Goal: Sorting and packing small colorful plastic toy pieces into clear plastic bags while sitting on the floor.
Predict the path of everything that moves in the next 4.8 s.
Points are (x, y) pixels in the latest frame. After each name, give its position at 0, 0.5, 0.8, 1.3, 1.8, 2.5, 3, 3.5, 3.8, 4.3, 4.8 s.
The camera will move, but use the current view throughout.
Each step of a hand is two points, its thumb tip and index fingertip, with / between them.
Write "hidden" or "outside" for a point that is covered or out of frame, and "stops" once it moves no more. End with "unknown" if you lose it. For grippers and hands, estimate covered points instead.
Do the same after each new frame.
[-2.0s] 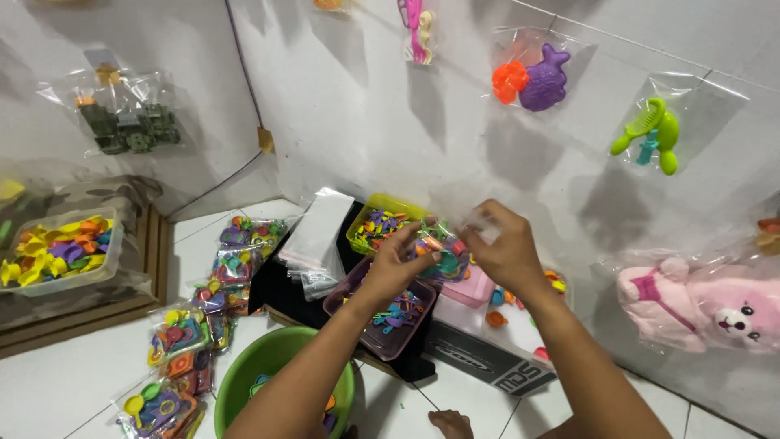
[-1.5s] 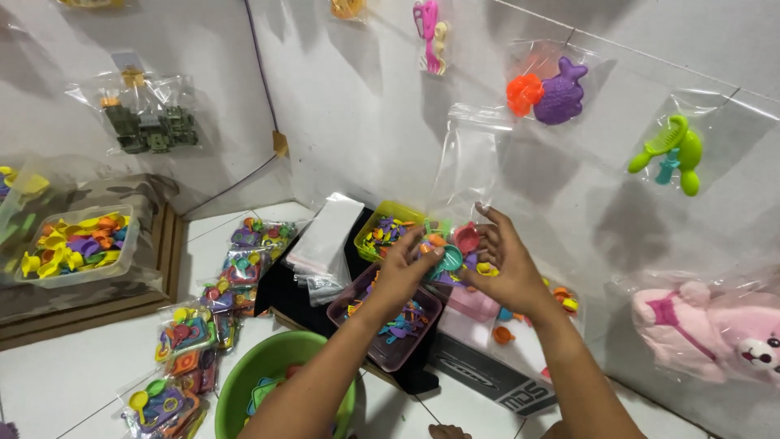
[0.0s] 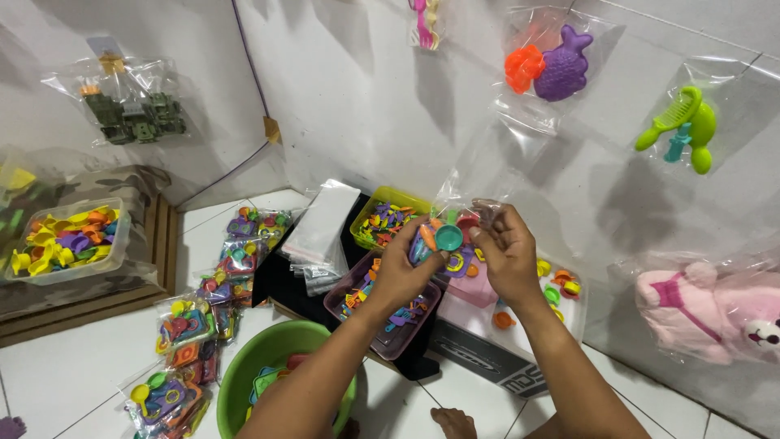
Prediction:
clear bag filled with toy kitchen pieces: (453, 237) (455, 238) (457, 240) (459, 241) (464, 250) (458, 247) (457, 249) (450, 251) (442, 253) stops
left hand: (448, 260)/(435, 222) (445, 263)/(435, 228) (458, 267)/(443, 232) (453, 262)/(445, 226) (459, 279)/(451, 234) (457, 264)/(443, 231) (448, 249)/(440, 236) (429, 233)/(433, 229) (417, 226)/(423, 228) (412, 225)/(419, 226) (415, 228)/(409, 217)
right hand: (471, 229)/(474, 213) (471, 228)/(476, 228) (470, 233)/(474, 227) (490, 211)/(494, 214) (498, 209)/(500, 213) (486, 217)/(486, 217) (470, 227)/(474, 223) (476, 222)/(473, 223) (471, 225)/(471, 222) (474, 226)/(472, 221) (478, 227)/(488, 223)

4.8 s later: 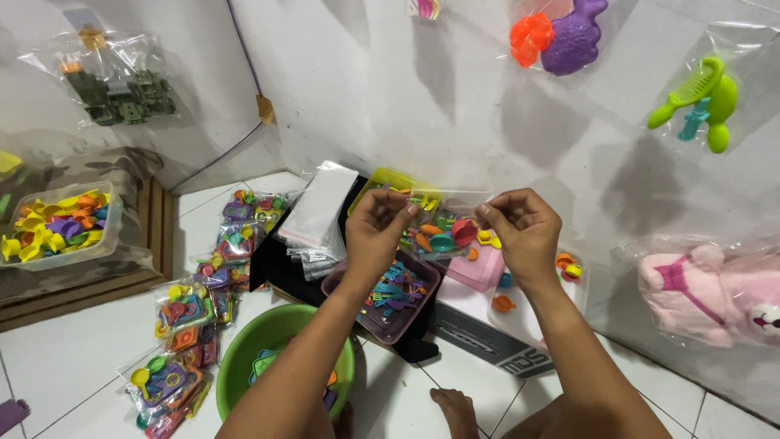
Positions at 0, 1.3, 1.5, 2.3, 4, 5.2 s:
clear bag filled with toy kitchen pieces: (444, 232) (444, 230) (445, 233) (453, 233) (177, 276) (158, 364)
left hand: (415, 209)/(409, 197) (417, 222)/(423, 213) (420, 221)/(423, 217) (439, 233)/(424, 208) (173, 298)/(170, 290) (329, 298)/(328, 264)
right hand: (482, 207)/(491, 203) (477, 220)/(478, 211) (474, 215)/(477, 209) (478, 210)/(490, 183) (460, 390)/(459, 397) (442, 241)/(440, 230)

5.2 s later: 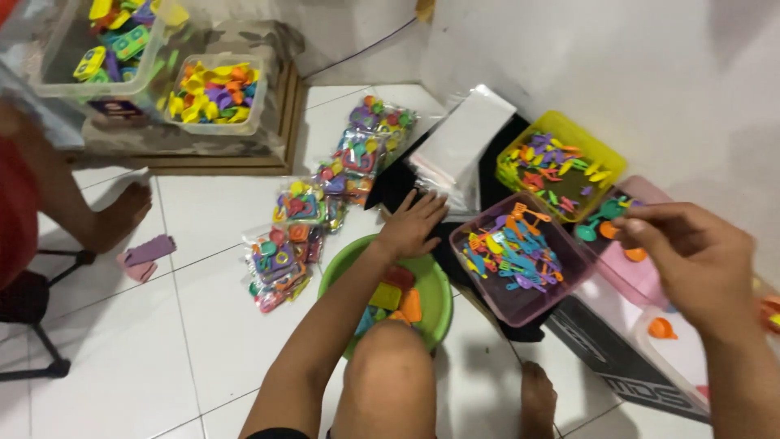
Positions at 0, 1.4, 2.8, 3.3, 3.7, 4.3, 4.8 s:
clear plastic bag: hidden (440, 207) (592, 187) (552, 204) (576, 243) (486, 153) (458, 169)
left hand: (434, 240)/(444, 203) (427, 200)/(428, 194) (613, 201)/(581, 154) (539, 149)/(536, 140) (590, 232)/(593, 223) (465, 138)/(474, 134) (458, 149)/(465, 136)
right hand: (636, 232)/(637, 217) (580, 286)/(578, 258) (618, 199)/(606, 187) (676, 169)/(627, 172) (600, 197)/(594, 195) (534, 273)/(527, 280) (399, 323)/(398, 302)

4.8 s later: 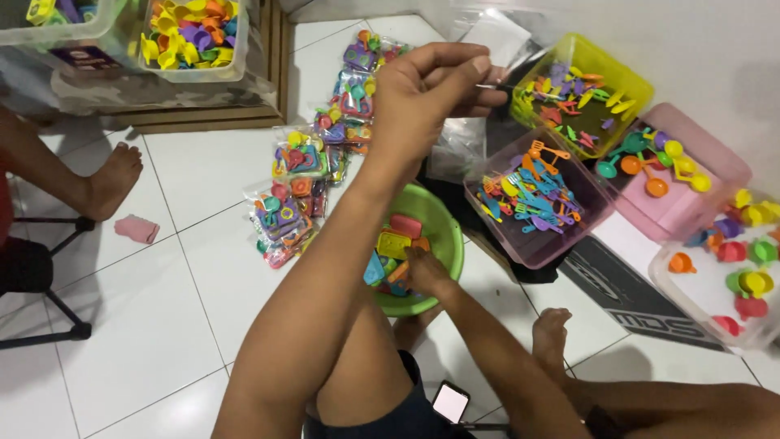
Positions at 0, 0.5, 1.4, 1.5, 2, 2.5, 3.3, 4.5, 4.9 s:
clear plastic bag: (478, 98) (482, 104) (484, 90) (488, 89) (483, 93) (481, 92) (628, 154) (606, 187) (592, 185)
orange toy stove with blue burners: (399, 273) (399, 273) (399, 273) (399, 273) (397, 285) (411, 224) (777, 62) (743, 118) (735, 123)
left hand: (478, 72)/(485, 56) (484, 71)/(492, 58) (466, 54)/(471, 41) (471, 55)/(475, 44) (476, 63)/(482, 50) (483, 53)/(488, 41) (633, 140)/(629, 111) (634, 142)/(633, 125) (627, 129)/(622, 129)
right hand: (410, 275)/(407, 254) (398, 287)/(401, 273) (522, 198)/(541, 181) (533, 197)/(561, 180) (401, 290)/(401, 266) (428, 232)/(427, 217) (763, 94)/outside (738, 131)/(760, 87) (735, 135)/(752, 94)

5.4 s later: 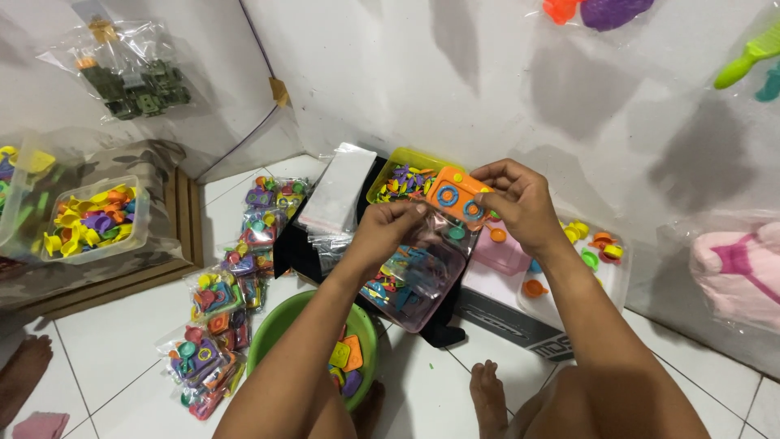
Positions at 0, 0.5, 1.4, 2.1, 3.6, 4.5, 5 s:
clear plastic bag: (427, 254) (426, 254) (428, 254) (430, 251) (431, 239) stops
orange toy stove with blue burners: (461, 198) (461, 199) (448, 199) (455, 199) (434, 217) (431, 213) (429, 219)
left hand: (426, 208)/(434, 213) (427, 207)/(436, 211) (431, 208)/(430, 214) (427, 216)/(426, 209) (423, 189)/(424, 187) (428, 197)/(427, 190) (425, 211)/(428, 205)
right hand: (478, 199)/(475, 175) (480, 197)/(477, 174) (451, 218)/(457, 175) (466, 198)/(467, 172) (454, 201)/(463, 181) (456, 213)/(459, 201) (463, 216)/(461, 205)

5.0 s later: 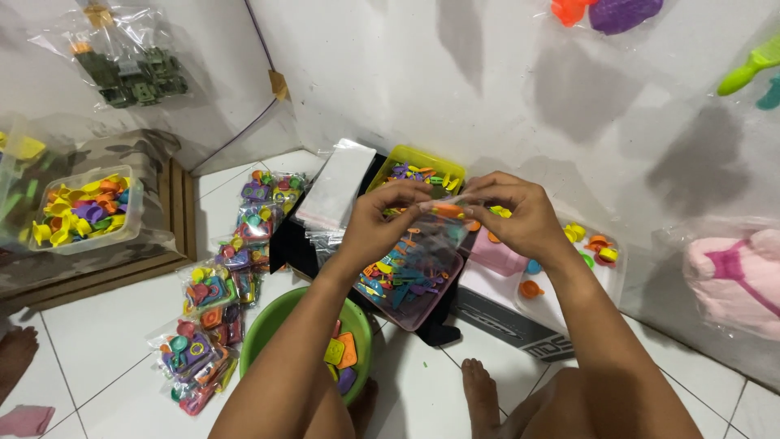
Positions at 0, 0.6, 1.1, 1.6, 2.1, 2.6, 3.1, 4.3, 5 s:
clear plastic bag: (431, 238) (430, 230) (450, 212) (436, 218) (439, 227) (452, 245) (454, 244) (451, 231) (418, 197)
orange toy stove with blue burners: (441, 215) (429, 227) (439, 221) (435, 229) (435, 235) (451, 258) (455, 256) (442, 238) (415, 212)
small blue toy pot: hidden (531, 262) (531, 262) (531, 262) (548, 221) (523, 202) (510, 225) (481, 229) (429, 183)
left hand: (428, 208)/(431, 202) (425, 200)/(424, 181) (436, 198)/(435, 187) (426, 189)/(422, 182) (434, 200)/(430, 191) (457, 221)/(457, 211) (460, 220)/(459, 212) (442, 200)/(444, 189) (395, 172)/(398, 168)
right hand: (466, 213)/(464, 202) (467, 211)/(471, 200) (529, 204)/(532, 187) (530, 265)/(527, 256) (565, 225)/(560, 218) (525, 208)/(526, 194) (511, 226)/(506, 214) (508, 209)/(504, 180) (468, 211)/(473, 209)

